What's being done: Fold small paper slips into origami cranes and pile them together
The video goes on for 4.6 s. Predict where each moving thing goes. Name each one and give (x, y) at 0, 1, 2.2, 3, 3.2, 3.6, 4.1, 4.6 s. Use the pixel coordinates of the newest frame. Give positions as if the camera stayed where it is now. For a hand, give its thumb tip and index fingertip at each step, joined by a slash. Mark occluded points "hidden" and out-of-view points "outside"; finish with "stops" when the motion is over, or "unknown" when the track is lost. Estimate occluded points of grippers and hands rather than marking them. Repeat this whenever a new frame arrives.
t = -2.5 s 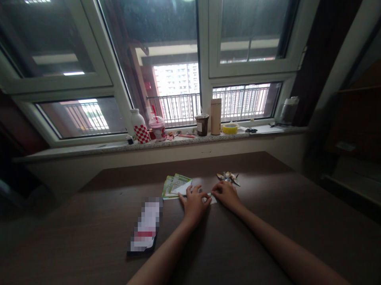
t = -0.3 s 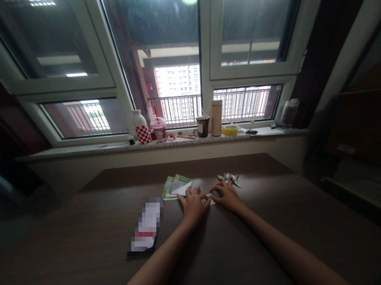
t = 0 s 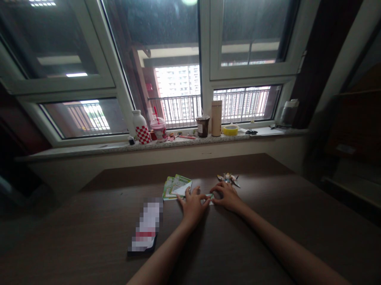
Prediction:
right hand: (212, 199)/(211, 192) (212, 198)/(211, 192) (212, 202)/(211, 193) (213, 198)/(213, 194) (213, 196)/(214, 193) (214, 192)/(214, 191) (213, 194)/(213, 192) (212, 203)/(211, 193)

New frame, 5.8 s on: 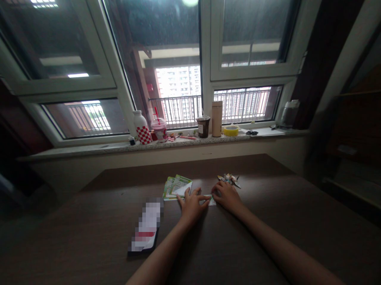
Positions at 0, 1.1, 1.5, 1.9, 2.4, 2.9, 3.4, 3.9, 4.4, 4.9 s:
left hand: (209, 202)/(210, 198) (207, 201)/(206, 200) (203, 199)/(205, 199) (204, 200)/(207, 199) (205, 199)/(206, 199) (204, 195)/(205, 195) (206, 199)/(206, 197) (208, 201)/(208, 199) stops
right hand: (214, 194)/(213, 192) (211, 204)/(208, 200) (212, 204)/(209, 199) (214, 198)/(209, 197) (214, 194)/(210, 195) (213, 192)/(214, 194) (214, 196)/(216, 198) (212, 196)/(215, 197) (214, 200)/(211, 198) (217, 201)/(212, 198)

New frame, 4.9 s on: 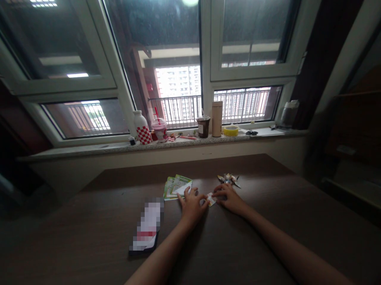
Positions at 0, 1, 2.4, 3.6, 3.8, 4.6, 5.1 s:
right hand: (217, 201)/(212, 197) (213, 196)/(213, 196) stops

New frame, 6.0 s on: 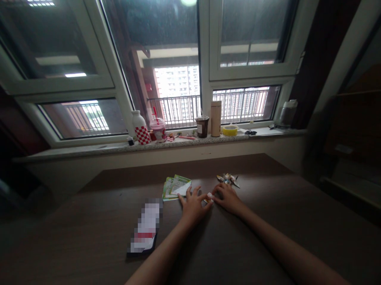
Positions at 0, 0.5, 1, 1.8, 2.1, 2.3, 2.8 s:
right hand: (212, 197)/(213, 195) (212, 201)/(213, 195) (213, 208)/(212, 196) (213, 205)/(212, 196) (212, 200)/(213, 195) (213, 200)/(214, 195) (213, 196)/(213, 195)

